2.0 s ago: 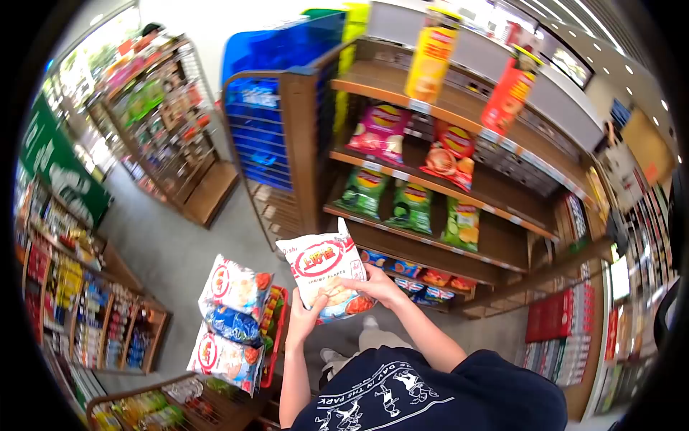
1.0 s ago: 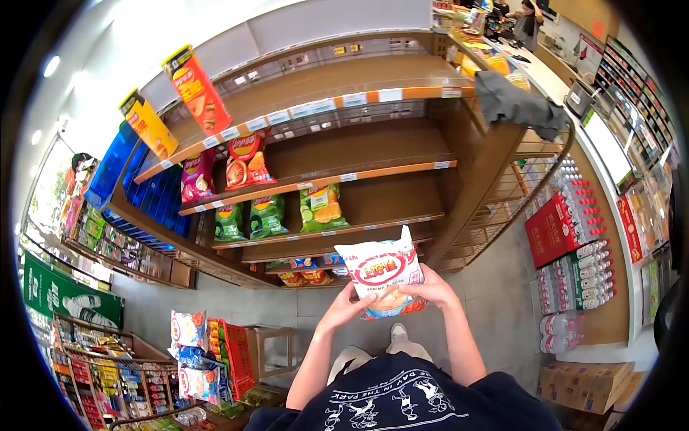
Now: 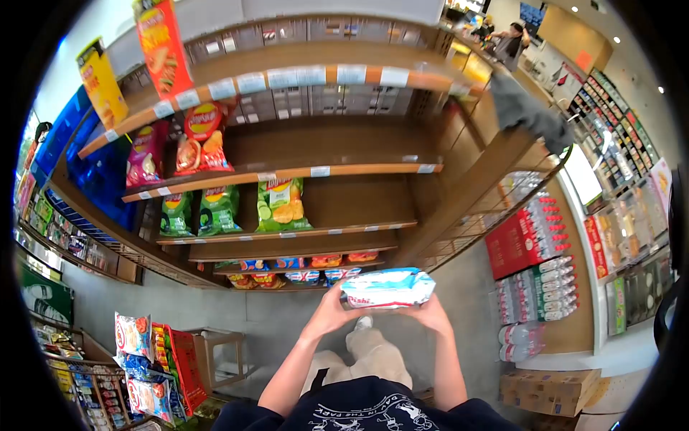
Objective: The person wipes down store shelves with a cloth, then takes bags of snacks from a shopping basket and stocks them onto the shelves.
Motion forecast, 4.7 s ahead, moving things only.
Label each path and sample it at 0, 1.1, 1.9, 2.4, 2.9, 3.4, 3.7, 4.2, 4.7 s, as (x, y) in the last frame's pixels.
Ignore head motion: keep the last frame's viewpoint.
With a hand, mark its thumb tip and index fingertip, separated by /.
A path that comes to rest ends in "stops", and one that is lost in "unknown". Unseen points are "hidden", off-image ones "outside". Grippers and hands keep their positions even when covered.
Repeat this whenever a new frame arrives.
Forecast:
white Oishi shrimp flakes bag: (386, 290) (370, 252) (367, 211) (367, 208) (368, 210) (367, 217) (369, 224) stops
left hand: (366, 311)/(361, 283) (351, 261)/(349, 247) (359, 217)/(352, 204) (361, 215)/(351, 205) (358, 227)/(349, 209) (348, 227)/(346, 215) (355, 254)/(360, 256) (351, 297)/(355, 300) (322, 296)/(330, 296)
right hand: (395, 311)/(402, 285) (381, 260)/(389, 247) (370, 217)/(380, 207) (372, 210)/(381, 208) (377, 221)/(389, 212) (382, 233)/(387, 224) (376, 249)/(378, 255) (368, 288)/(366, 300) (358, 295)/(353, 299)

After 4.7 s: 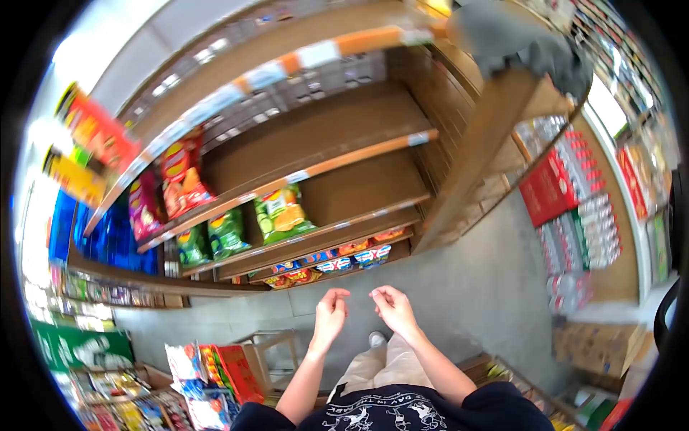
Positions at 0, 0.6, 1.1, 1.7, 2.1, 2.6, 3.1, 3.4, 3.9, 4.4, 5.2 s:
white Oishi shrimp flakes bag: (207, 414) (207, 414) (207, 414) (207, 414) (207, 414) (206, 414) (210, 412) (207, 414) outside (187, 414) (235, 361)
left hand: (339, 298)/(348, 296) (252, 328)/(255, 322) (224, 389)/(232, 384) (220, 426)/(225, 421) (218, 429)/(223, 429) (210, 428)/outside (208, 418)/(221, 425) (207, 422)/(215, 428) outside (191, 429)/(199, 425) (229, 378)/(239, 370)
right hand: (374, 292)/(371, 296) (293, 280)/(290, 282) (237, 346)/(241, 346) (207, 403)/(207, 397) (194, 401)/(195, 392) (204, 410)/(204, 399) (208, 411)/(208, 403) (202, 413)/(204, 401) (187, 424)/(191, 415) (181, 417)/(179, 406) (235, 376)/(237, 351)

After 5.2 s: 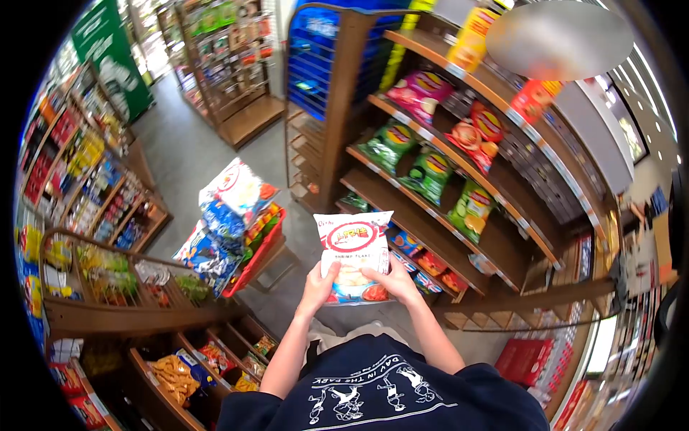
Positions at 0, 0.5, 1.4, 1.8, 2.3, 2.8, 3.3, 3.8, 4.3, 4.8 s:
white Oishi shrimp flakes bag: (354, 256) (469, 301) (488, 343) (492, 324) (477, 303) (451, 314) (489, 290) (491, 273) stops
left hand: (337, 263)/(335, 263) (460, 309)/(453, 302) (475, 351)/(474, 341) (481, 332)/(486, 318) (470, 299)/(478, 287) (444, 314)/(454, 302) (470, 293)/(478, 280) (483, 276)/(486, 261) (485, 271)/(483, 260) (481, 267)/(480, 258)
right hand: (364, 271)/(372, 253) (474, 317)/(479, 302) (485, 361)/(496, 350) (494, 345)/(505, 333) (479, 312)/(495, 302) (468, 314)/(474, 308) (488, 300)/(494, 293) (506, 280)/(505, 270) (496, 282)/(506, 280) (488, 282)/(502, 282)

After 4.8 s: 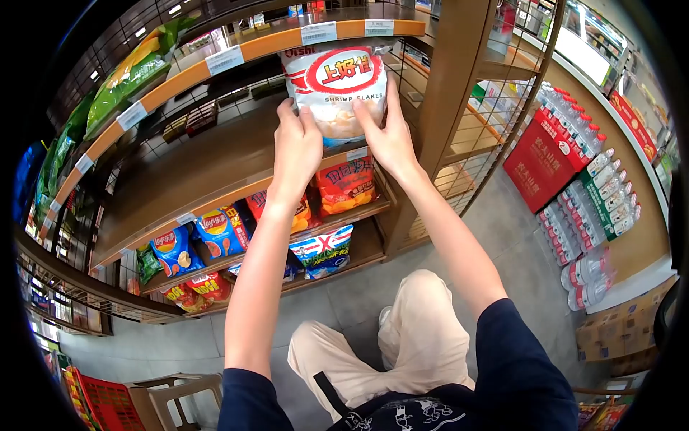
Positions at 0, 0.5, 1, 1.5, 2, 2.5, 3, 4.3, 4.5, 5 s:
left hand: (306, 104)/(295, 104) (312, 108)/(292, 97) (308, 158)/(296, 144) (164, 275)/(211, 294) unknown
right hand: (358, 103)/(386, 77) (349, 117)/(376, 81) (401, 171)/(395, 168) (412, 143)/(396, 165) (80, 113)/(77, 115) (30, 264)/(37, 285) unknown

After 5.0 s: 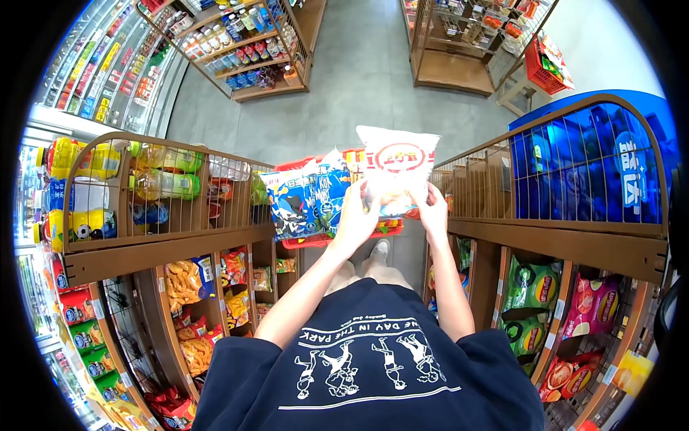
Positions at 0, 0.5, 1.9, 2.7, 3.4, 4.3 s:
white Oishi shrimp flakes bag: (396, 169) (432, 198) (407, 417) (431, 423) (446, 370) (494, 365)
left hand: (381, 199)/(364, 180) (415, 236)/(408, 191) (385, 418)/(398, 408) (425, 415)/(438, 414) (457, 359)/(468, 359) (489, 364)/(493, 353)
right hand: (411, 192)/(422, 183) (437, 234)/(446, 222) outside/(406, 427) outside (450, 375)/(456, 381) (488, 370)/(493, 373)

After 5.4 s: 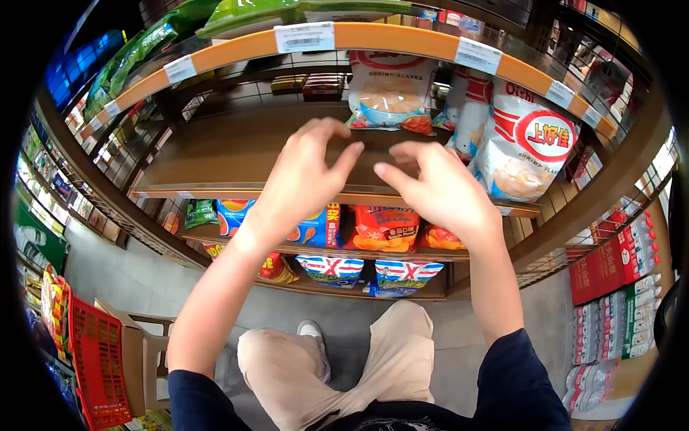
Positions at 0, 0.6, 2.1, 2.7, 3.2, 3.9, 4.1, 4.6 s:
left hand: (357, 147)/(343, 132) (309, 196)/(310, 192) unknown
right hand: (384, 166)/(400, 156) (337, 187)/(350, 185) unknown

